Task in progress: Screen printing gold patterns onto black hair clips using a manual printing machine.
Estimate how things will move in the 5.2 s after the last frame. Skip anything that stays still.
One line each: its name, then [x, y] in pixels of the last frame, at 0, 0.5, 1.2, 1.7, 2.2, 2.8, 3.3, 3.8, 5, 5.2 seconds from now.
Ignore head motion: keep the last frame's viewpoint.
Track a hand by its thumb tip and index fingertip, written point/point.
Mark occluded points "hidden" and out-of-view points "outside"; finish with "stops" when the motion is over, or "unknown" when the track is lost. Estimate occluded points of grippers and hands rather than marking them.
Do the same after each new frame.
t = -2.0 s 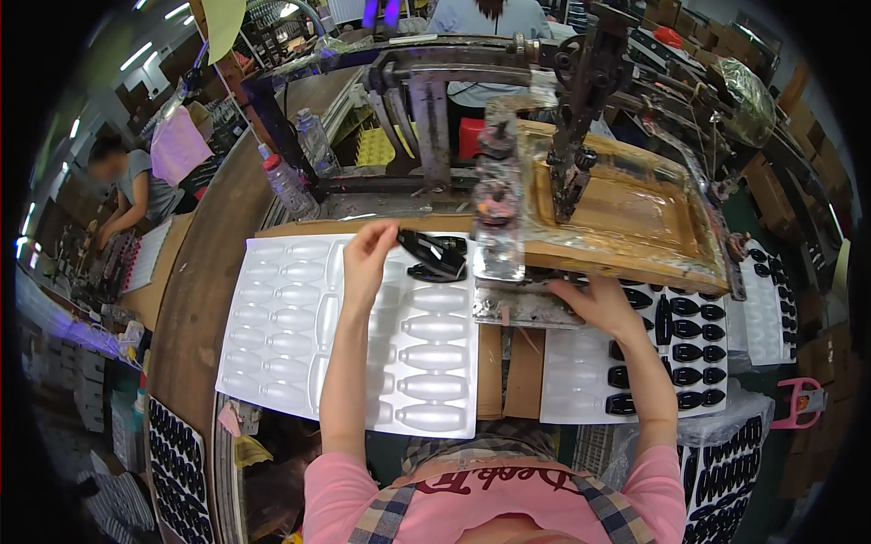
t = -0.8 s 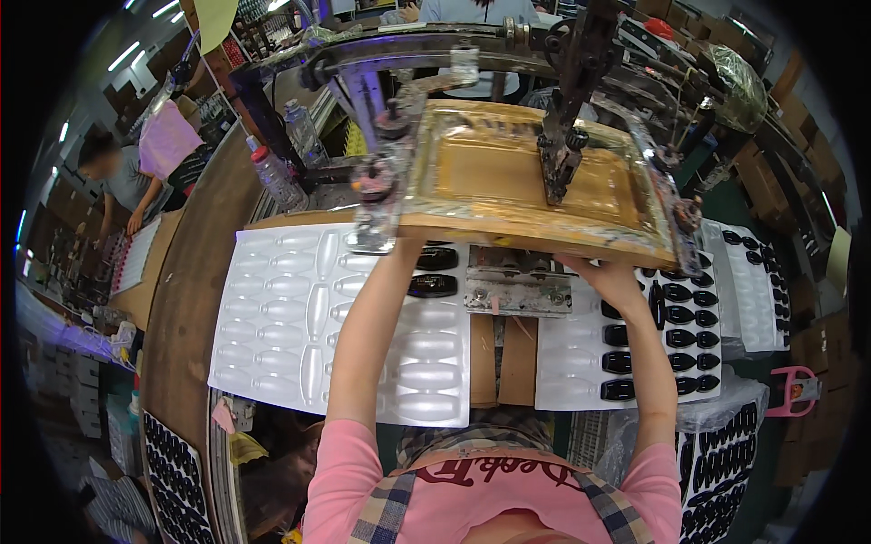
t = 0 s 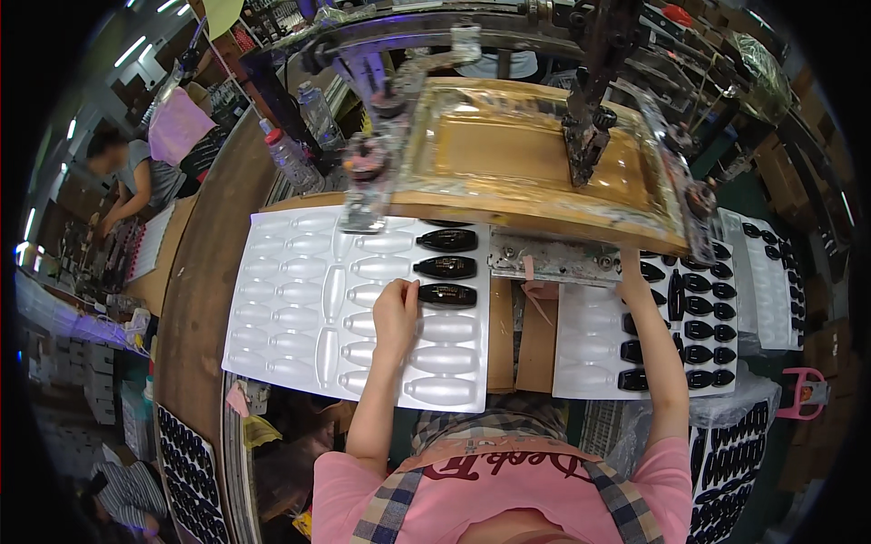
black oval hair clip: hidden hidden [413, 273] [438, 324] [444, 330] stops
black oval hair clip: hidden [637, 263] [555, 245] hidden hidden hidden hidden [390, 292] [440, 361] [440, 361]
black oval hair clip: hidden hidden hidden hidden hidden hidden [636, 257] [545, 242] hidden hidden
black oval hair clip: [633, 379] [633, 379] [633, 379] [633, 379] [633, 379] [633, 379] [633, 379] [633, 379] [641, 373] [659, 320]
left hand: [414, 286]/[410, 292] [494, 205]/[492, 191] [374, 254]/[374, 251] [406, 304]/[405, 305] [408, 316]/[403, 310] [500, 213]/[502, 194] [489, 166]/[492, 153] [346, 276]/[349, 261] [429, 284]/[433, 275] [497, 223]/[499, 217]
right hand: [608, 251]/[611, 237] [627, 282]/[639, 247] [546, 261]/[556, 225] [629, 261]/[629, 244] [610, 232]/[608, 218] [586, 218]/[590, 198] [624, 261]/[631, 245] [535, 256]/[541, 220] [648, 392]/[658, 368] [659, 344]/[672, 317]

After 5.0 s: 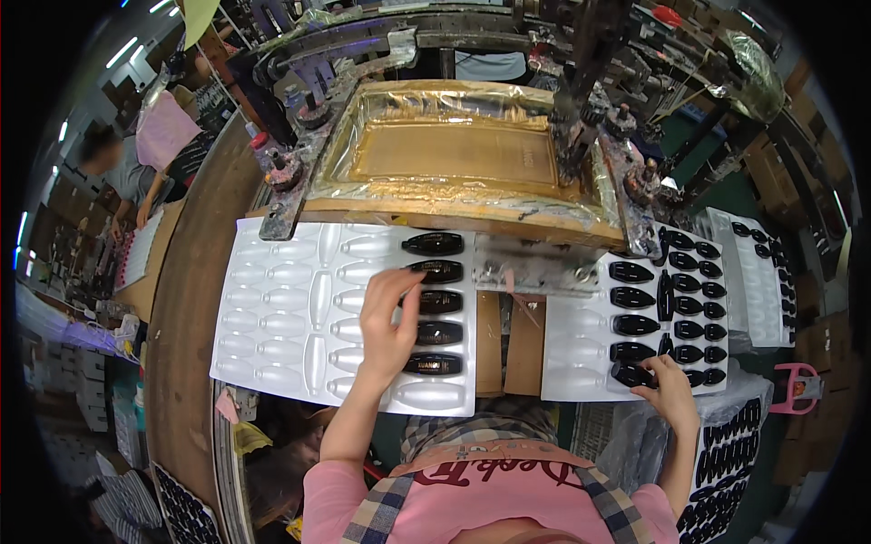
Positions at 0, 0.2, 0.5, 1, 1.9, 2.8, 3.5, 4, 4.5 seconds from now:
black oval hair clip: hidden hidden hidden [400, 327] [432, 396] stops
black oval hair clip: [631, 374] [649, 321] [616, 297] [541, 248] hidden hidden [367, 223] [376, 223] hidden
black oval hair clip: [631, 352] [631, 352] [631, 352] [631, 352] [623, 352] [643, 274] hidden hidden hidden
black oval hair clip: [636, 325] [636, 325] [636, 325] [636, 325] [636, 325] [636, 325] [627, 325] [623, 325] [658, 300]
left hand: [415, 289]/[418, 279] [484, 225]/[486, 219] [474, 161]/[476, 155] [357, 308]/[361, 300] [399, 385]/[393, 397] [483, 195]/[487, 187] [335, 215]/[332, 209] [347, 229]/[343, 216] [442, 205]/[440, 189]
right hand: [639, 393]/[649, 369] [649, 345]/[663, 317] [616, 283]/[631, 241] [534, 266]/[543, 226] [631, 339]/[633, 323] [629, 295]/[647, 253] [543, 265]/[554, 232] [616, 335]/[631, 300] [645, 316]/[664, 292]

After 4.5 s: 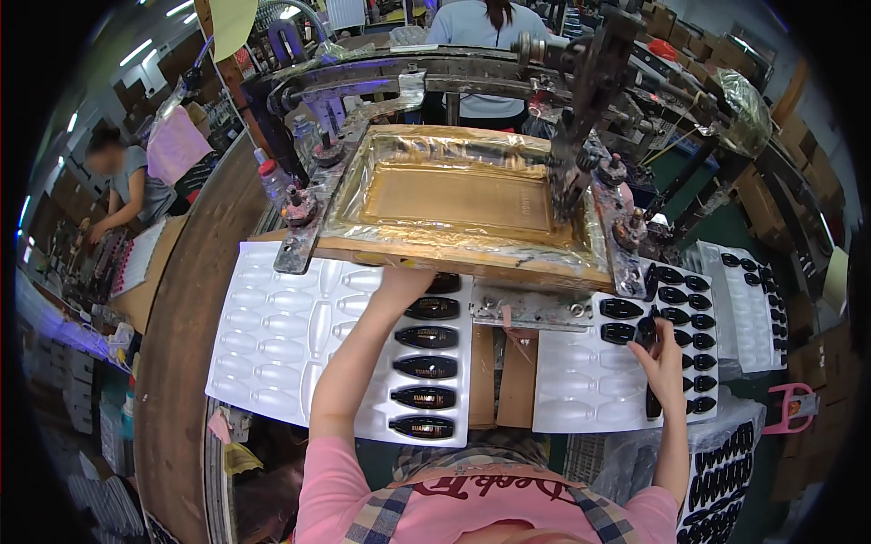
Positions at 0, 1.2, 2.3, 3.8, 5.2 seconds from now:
black oval hair clip: [646, 333] hidden [365, 298] [363, 313] [363, 313]
black oval hair clip: [616, 333] [622, 334] hidden [358, 325] [360, 332]
black oval hair clip: [621, 309] [621, 309] [611, 289] hidden [379, 289]
left hand: [442, 243]/[440, 228] [345, 264]/[342, 262] [335, 282]/[339, 290] [325, 305]/[329, 315] [343, 273]/[348, 271]
right hand: [634, 349]/[652, 325] [625, 348]/[635, 320] [609, 299]/[623, 277] [615, 275]/[616, 265] [570, 300]/[582, 264]

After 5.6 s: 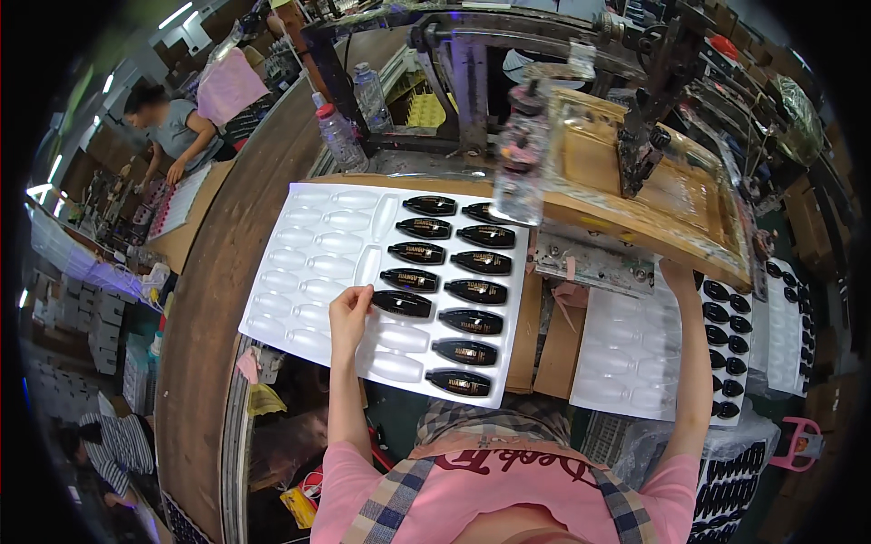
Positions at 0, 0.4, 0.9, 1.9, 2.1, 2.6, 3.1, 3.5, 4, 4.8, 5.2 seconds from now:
black oval hair clip: hidden hidden [671, 275] hidden hidden hidden hidden hidden [392, 366] [404, 366] [404, 366]
black oval hair clip: hidden [684, 387] [684, 387] [684, 387] [684, 387] [688, 385] [681, 298] hidden hidden hidden hidden
black oval hair clip: [695, 321] [695, 321] [695, 321] [695, 321] [695, 321] [695, 321] hidden hidden hidden [705, 320] [673, 276]
left hand: [369, 287]/[374, 296] [373, 289]/[364, 297] [552, 190]/[554, 179] [366, 319]/[364, 331] [360, 317]/[361, 326] [366, 324]/[363, 316] [527, 205]/[534, 195] [506, 155]/[509, 140] [359, 357]/[357, 347] [429, 249]/[435, 235] [550, 178]/[555, 166]
right hand: [662, 256]/[664, 239] [671, 256]/[676, 239] [661, 290]/[674, 267] [686, 322]/[695, 296] [702, 341]/[710, 319] [688, 388]/[707, 362] [673, 322]/[699, 276] [606, 259]/[617, 231] [654, 269]/[665, 242] [697, 327]/[716, 312] [663, 288]/[675, 256]

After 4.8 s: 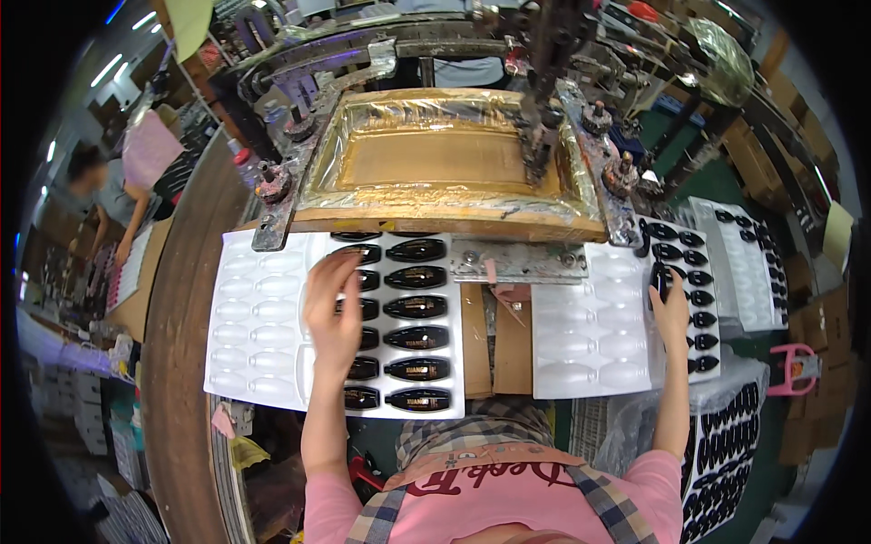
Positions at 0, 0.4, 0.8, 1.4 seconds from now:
black oval hair clip: hidden hidden [351, 213] [309, 244]
black oval hair clip: [660, 282] [610, 249] hidden hidden
left hand: [354, 278]/[356, 264] [465, 179]/[468, 165] [313, 204]/[313, 190] [297, 267]/[293, 261]
right hand: [653, 290]/[670, 270] [603, 263]/[610, 228] [512, 260]/[525, 229] [636, 242]/[644, 231]

